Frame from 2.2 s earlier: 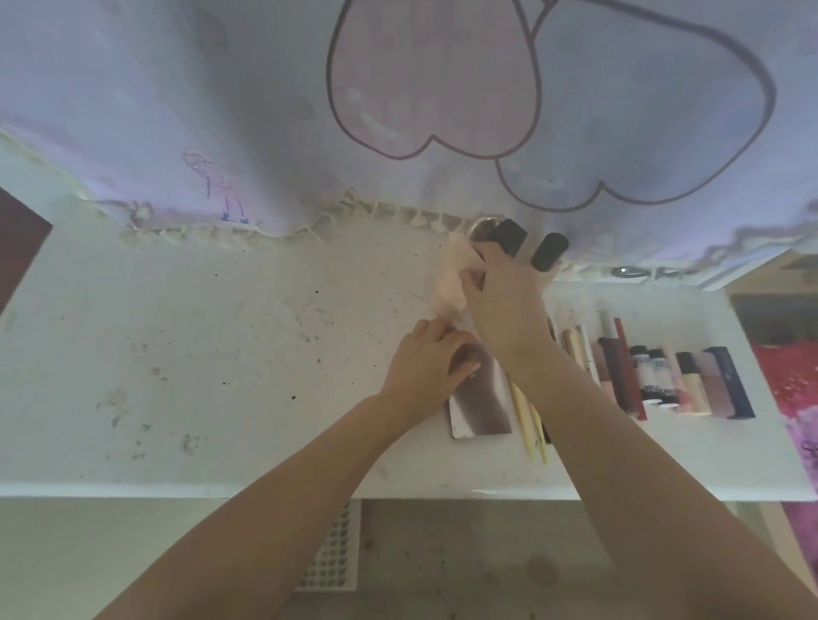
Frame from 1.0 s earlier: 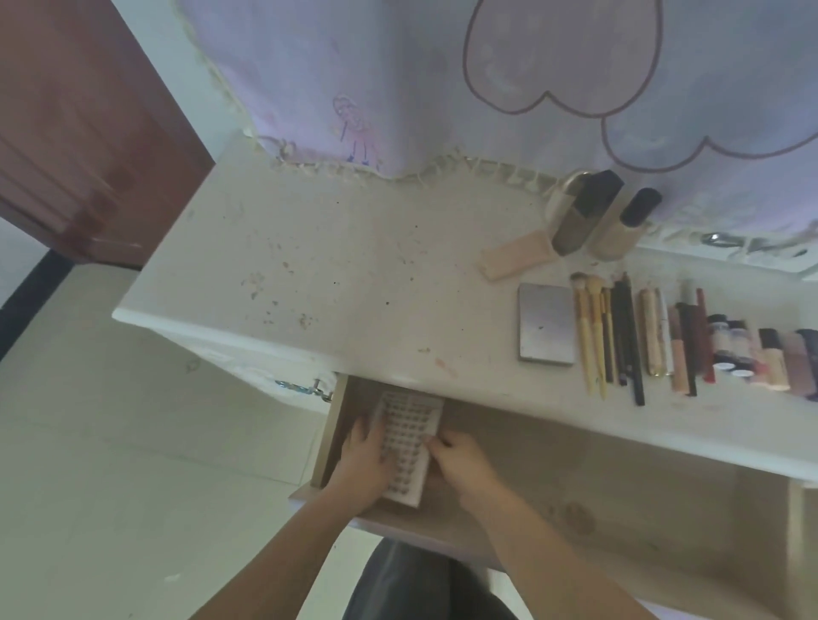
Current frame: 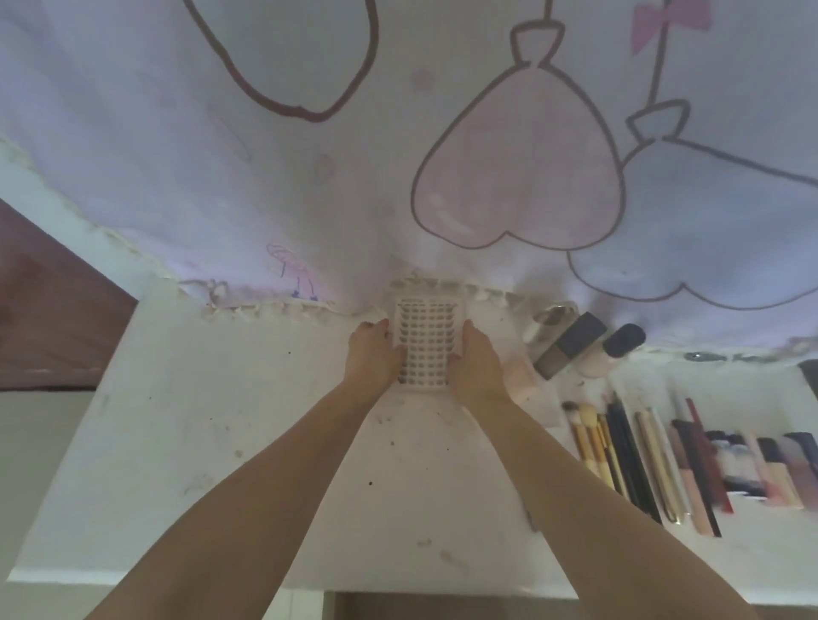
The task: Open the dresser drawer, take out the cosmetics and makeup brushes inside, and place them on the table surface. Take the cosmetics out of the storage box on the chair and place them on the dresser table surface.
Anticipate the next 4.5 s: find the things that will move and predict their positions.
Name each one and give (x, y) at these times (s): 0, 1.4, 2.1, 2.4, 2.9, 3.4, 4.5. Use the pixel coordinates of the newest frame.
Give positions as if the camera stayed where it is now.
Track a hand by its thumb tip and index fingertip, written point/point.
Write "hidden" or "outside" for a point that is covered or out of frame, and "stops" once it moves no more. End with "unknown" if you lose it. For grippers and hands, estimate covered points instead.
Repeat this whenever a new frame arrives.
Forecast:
left hand: (401, 348)/(391, 337) outside (473, 605)/(449, 590) outside outside/(685, 581) outside unknown
right hand: (457, 356)/(458, 334) outside outside outside outside/(778, 618) outside unknown

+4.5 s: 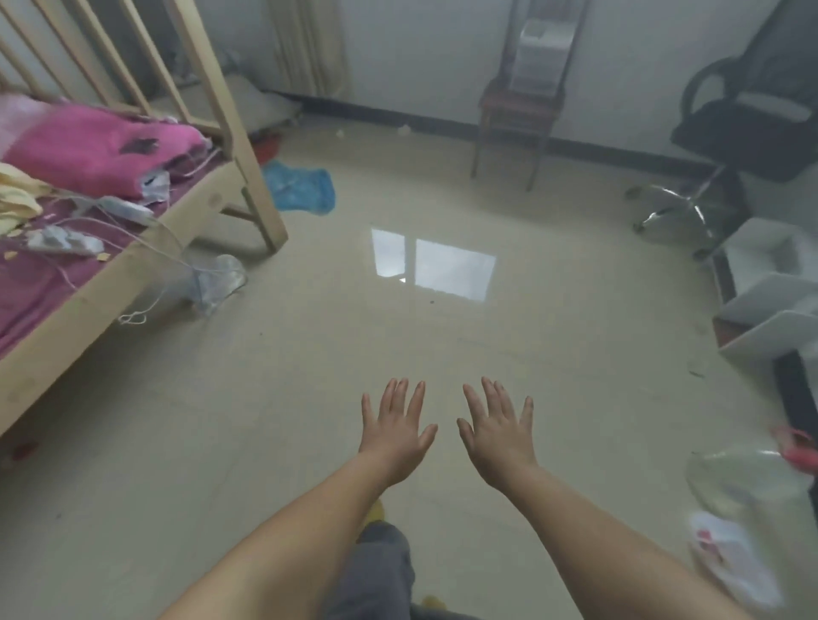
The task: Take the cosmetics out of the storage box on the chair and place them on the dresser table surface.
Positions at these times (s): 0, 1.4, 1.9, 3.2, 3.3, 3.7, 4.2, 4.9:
small round white cosmetic jar: hidden (550, 30) (550, 30) (545, 43) (545, 46) (541, 34) (535, 24) (520, 95)
pink blush in clear square case: hidden (556, 25) (556, 25) (547, 35) (546, 37) (550, 29) (545, 16) (508, 85)
left hand: (432, 419)/(418, 377) (581, 131)/(567, 129) (557, 79)/(549, 79) (543, 42)/(543, 41) (540, 48)/(541, 44) (539, 34)/(541, 33) (537, 25)/(531, 21) (527, 97)/(515, 95)
right hand: (462, 413)/(468, 380) (604, 133)/(604, 134) (580, 79)/(581, 83) (547, 35)/(546, 34) (546, 37)/(546, 37) (549, 30)/(550, 29) (548, 18)/(545, 16) (516, 80)/(503, 80)

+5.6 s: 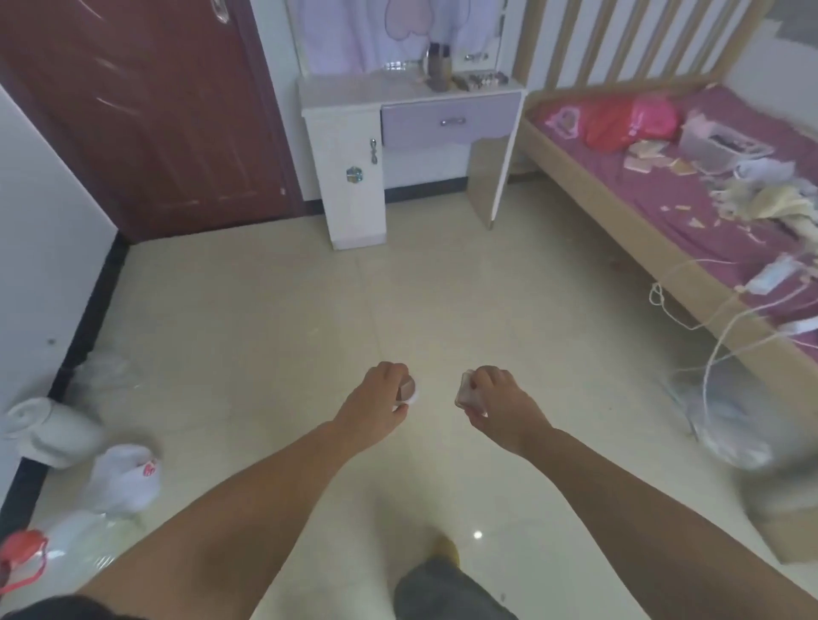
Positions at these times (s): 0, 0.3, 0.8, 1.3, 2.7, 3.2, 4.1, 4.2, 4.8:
small round white cosmetic jar: (405, 389) (381, 267) (373, 141) (377, 84) (378, 79) (379, 83) hidden hidden hidden
pink blush in clear square case: (467, 390) (434, 256) (411, 134) (405, 76) (388, 63) (386, 67) (386, 67) hidden hidden
left hand: (397, 399)/(401, 376) (376, 292)/(377, 278) (370, 164)/(371, 156) (378, 102)/(375, 96) (378, 90)/(374, 79) (376, 89)/(373, 78) (445, 103)/(458, 106) (443, 120)/(457, 125) (401, 242)/(418, 255)
right hand: (472, 399)/(472, 379) (441, 284)/(440, 274) (414, 160)/(418, 163) (407, 98)/(409, 95) (399, 81)/(398, 78) (405, 82)/(406, 82) (446, 119)/(459, 127) (438, 137)/(451, 148) (365, 258)/(369, 279)

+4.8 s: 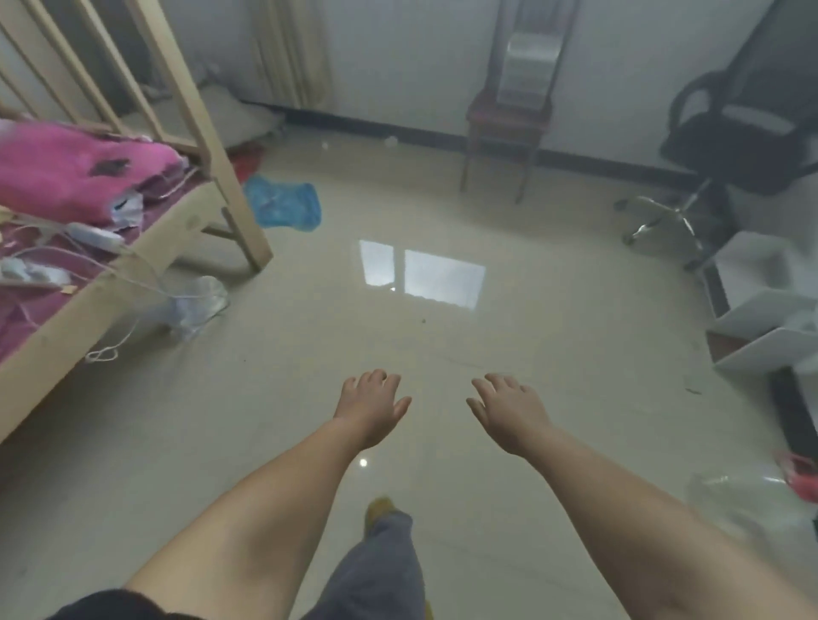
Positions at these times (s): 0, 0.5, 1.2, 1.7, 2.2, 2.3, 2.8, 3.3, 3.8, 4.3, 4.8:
mauve eyeshadow in clear case: hidden hidden hidden hidden hidden hidden hidden hidden (534, 60) (531, 81) (534, 65)
left hand: (408, 394)/(395, 379) (496, 235)/(486, 233) (535, 101)/(526, 103) (525, 50)/(520, 53) (529, 42)/(533, 37) (528, 47)/(534, 39) (520, 60)/(531, 50) (520, 59)/(531, 50) (524, 60)/(529, 64) (526, 80)/(532, 75) (538, 59)/(534, 70)
right hand: (470, 396)/(475, 380) (553, 238)/(557, 236) (579, 108)/(581, 112) (556, 61)/(558, 66) (550, 54)/(549, 60) (546, 61)/(545, 66) (540, 74)/(542, 68) (536, 78)/(540, 72) (539, 75)/(534, 74) (542, 78)/(543, 73) (545, 59)/(545, 75)

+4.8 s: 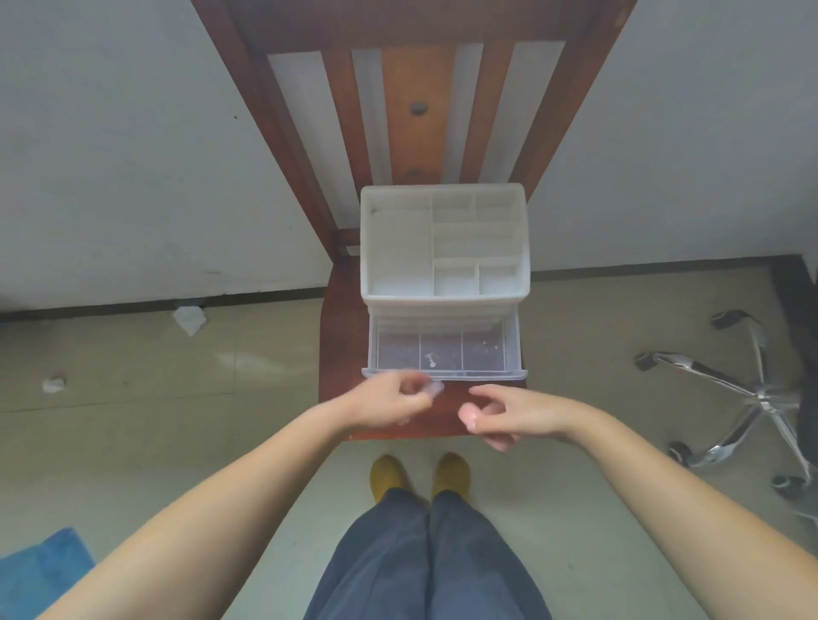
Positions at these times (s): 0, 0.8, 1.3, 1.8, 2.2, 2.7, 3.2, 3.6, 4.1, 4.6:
clear plastic organizer drawer: (444, 348) (435, 312) hidden hidden hidden hidden hidden hidden hidden hidden
mauve eyeshadow in clear case: (429, 386) (399, 346) (263, 591) outside hidden hidden hidden hidden hidden hidden
rounded pink compact: (474, 417) (454, 339) (343, 488) outside outside hidden hidden hidden hidden hidden
left hand: (439, 392)/(432, 375) (399, 360)/(393, 320) (296, 571)/(253, 558) outside unknown
right hand: (467, 424)/(468, 388) (439, 358)/(453, 308) (360, 528)/(325, 463) outside outside unknown

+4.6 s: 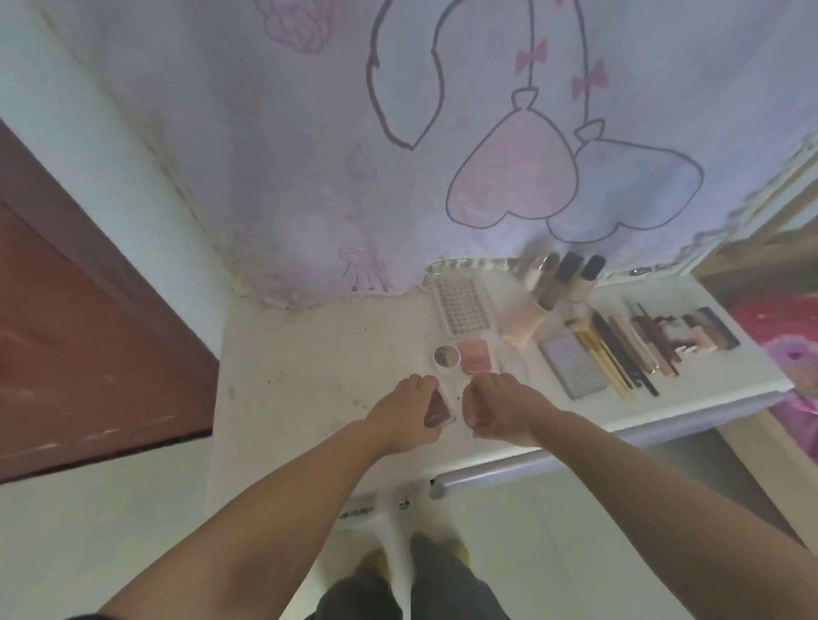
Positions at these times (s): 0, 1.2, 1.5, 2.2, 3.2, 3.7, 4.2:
mauve eyeshadow in clear case: (437, 409) (424, 435) (421, 441) hidden hidden hidden hidden
rounded pink compact: (474, 405) (469, 371) (469, 371) hidden hidden hidden hidden
left hand: (440, 422)/(435, 391) (642, 464)/(657, 422) outside unknown
right hand: (472, 430)/(474, 390) (701, 539)/(741, 510) outside unknown

